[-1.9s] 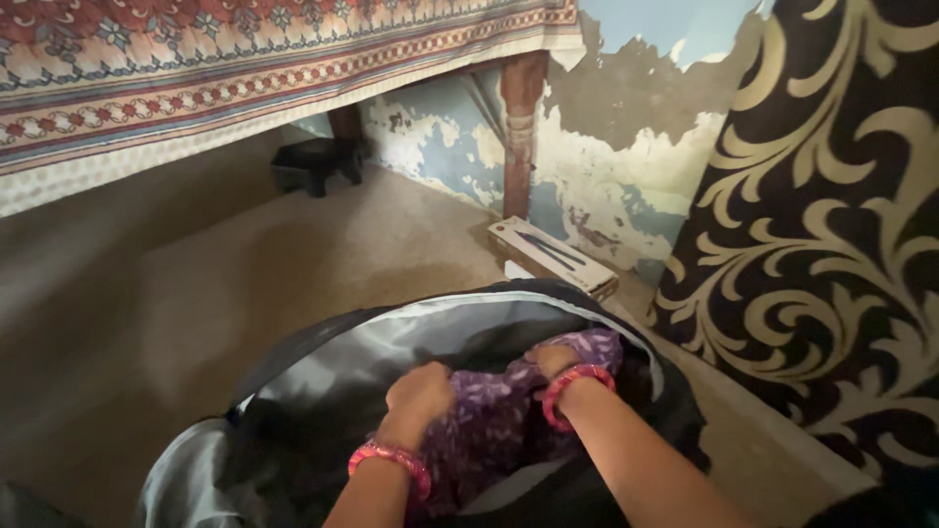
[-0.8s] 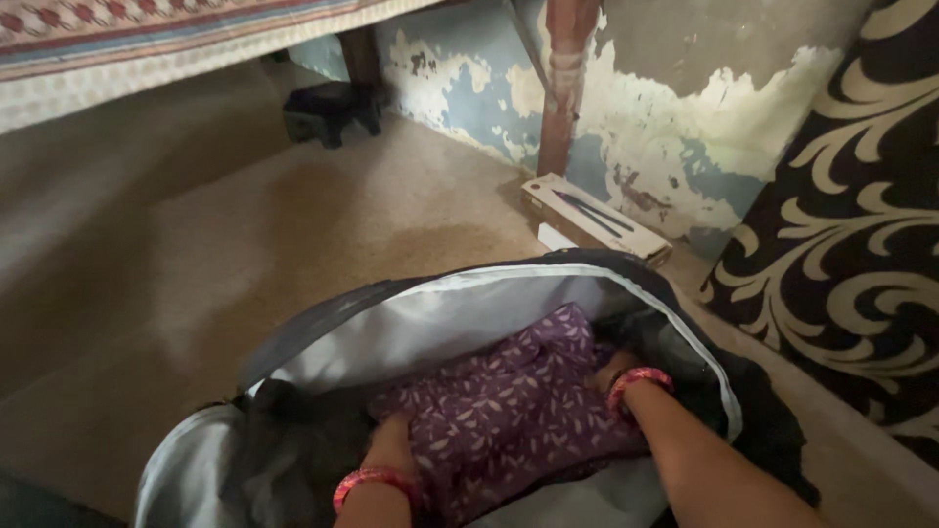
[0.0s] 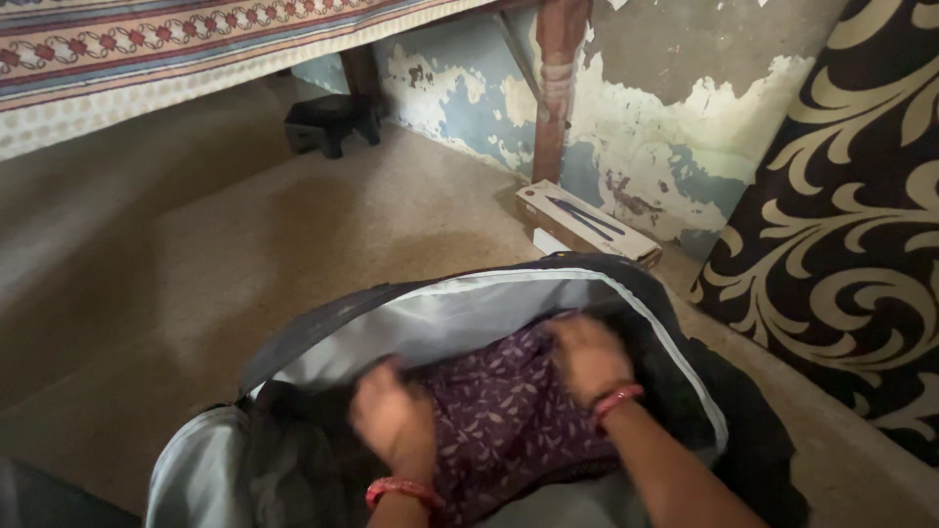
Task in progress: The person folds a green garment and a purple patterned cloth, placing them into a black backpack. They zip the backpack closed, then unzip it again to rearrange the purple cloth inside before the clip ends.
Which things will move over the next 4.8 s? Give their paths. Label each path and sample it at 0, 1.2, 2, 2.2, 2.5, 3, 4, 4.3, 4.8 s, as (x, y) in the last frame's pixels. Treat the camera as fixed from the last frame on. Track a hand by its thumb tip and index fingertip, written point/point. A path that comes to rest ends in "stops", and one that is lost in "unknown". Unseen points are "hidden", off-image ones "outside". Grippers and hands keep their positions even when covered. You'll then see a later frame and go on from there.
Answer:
purple leaf-patterned cloth: (502, 414) (503, 415) (551, 436) (551, 448) (543, 433) (553, 430) (494, 407) (475, 416) (488, 412)
left hand: (413, 388)/(400, 365) (451, 391)/(434, 369) (581, 424)/(573, 401) (550, 404)/(548, 409) (508, 350)/(520, 345) (491, 405)/(514, 399) (443, 420)/(424, 430) (419, 369)/(387, 379) (394, 404)/(369, 421)
right hand: (557, 362)/(554, 328) (535, 440)/(519, 414) (563, 341)/(551, 366) (579, 346)/(572, 364) (608, 315)/(585, 328) (652, 292)/(619, 299) (519, 329)/(538, 332) (531, 390)/(530, 376) (588, 384)/(587, 366)

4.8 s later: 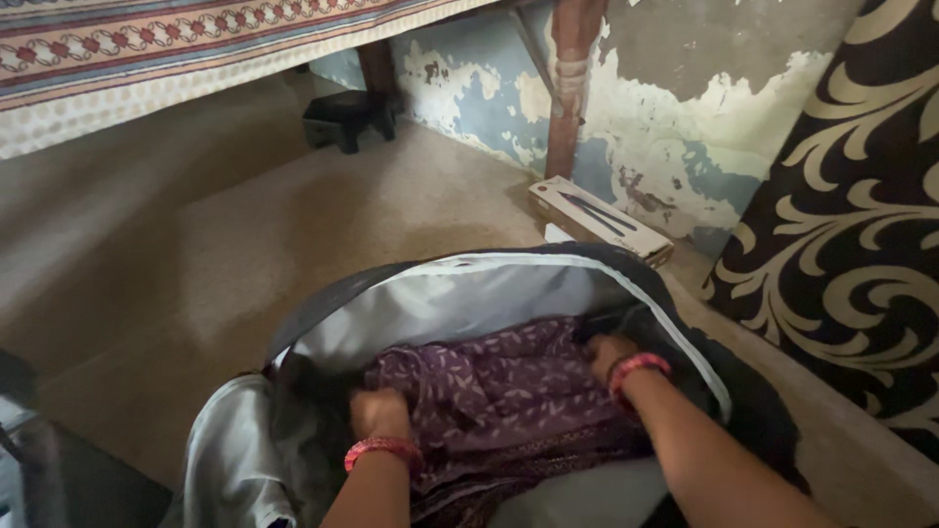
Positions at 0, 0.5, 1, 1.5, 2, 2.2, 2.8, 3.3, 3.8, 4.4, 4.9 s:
purple leaf-patterned cloth: (493, 403) (495, 405) (493, 408) (506, 419) (498, 419) (498, 410) (496, 413) (525, 406) (520, 411) (538, 395) (538, 397)
left hand: (400, 393)/(375, 410) (416, 392)/(364, 376) (490, 426)/(470, 410) (486, 430)/(490, 412) (464, 477)/(457, 477) (433, 402)/(427, 403) (432, 452)/(430, 430) (466, 417)/(461, 414) (438, 401)/(423, 391) (525, 480)/(529, 460) (507, 481)/(497, 486)
right hand: (594, 378)/(593, 361) (592, 405)/(596, 380) (545, 437)/(539, 404) (573, 427)/(544, 405) (561, 404)/(579, 418) (591, 382)/(602, 381) (598, 432)/(608, 409) (623, 358)/(638, 369) (599, 381)/(599, 371) (631, 459)/(628, 458) (648, 439)/(648, 439)

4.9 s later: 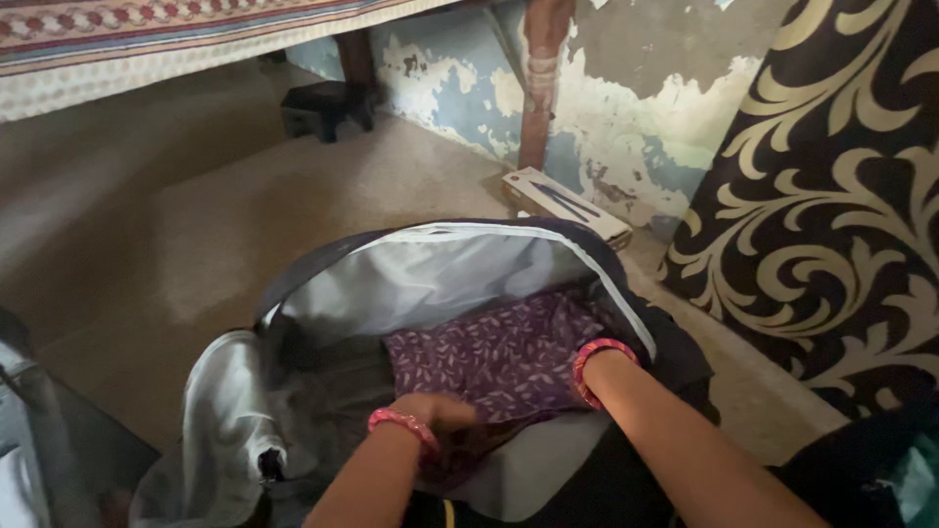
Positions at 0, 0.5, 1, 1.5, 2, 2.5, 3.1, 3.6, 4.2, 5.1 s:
purple leaf-patterned cloth: (499, 364) (495, 369) (494, 361) (488, 362) (549, 398) stops
green satin garment: (924, 496) (924, 496) (924, 496) (924, 496) (924, 496) (924, 496) outside outside outside outside
left hand: (469, 433)/(461, 441) (467, 396)/(463, 389) (481, 444)/(468, 445) (478, 436)/(468, 432) (527, 325)/(530, 319) (902, 340)/(929, 329) outside outside outside outside
right hand: (594, 399)/(595, 400) (557, 406)/(557, 408) (558, 422)/(562, 426) (547, 406)/(544, 406) (576, 383)/(556, 360) outside outside outside outside outside

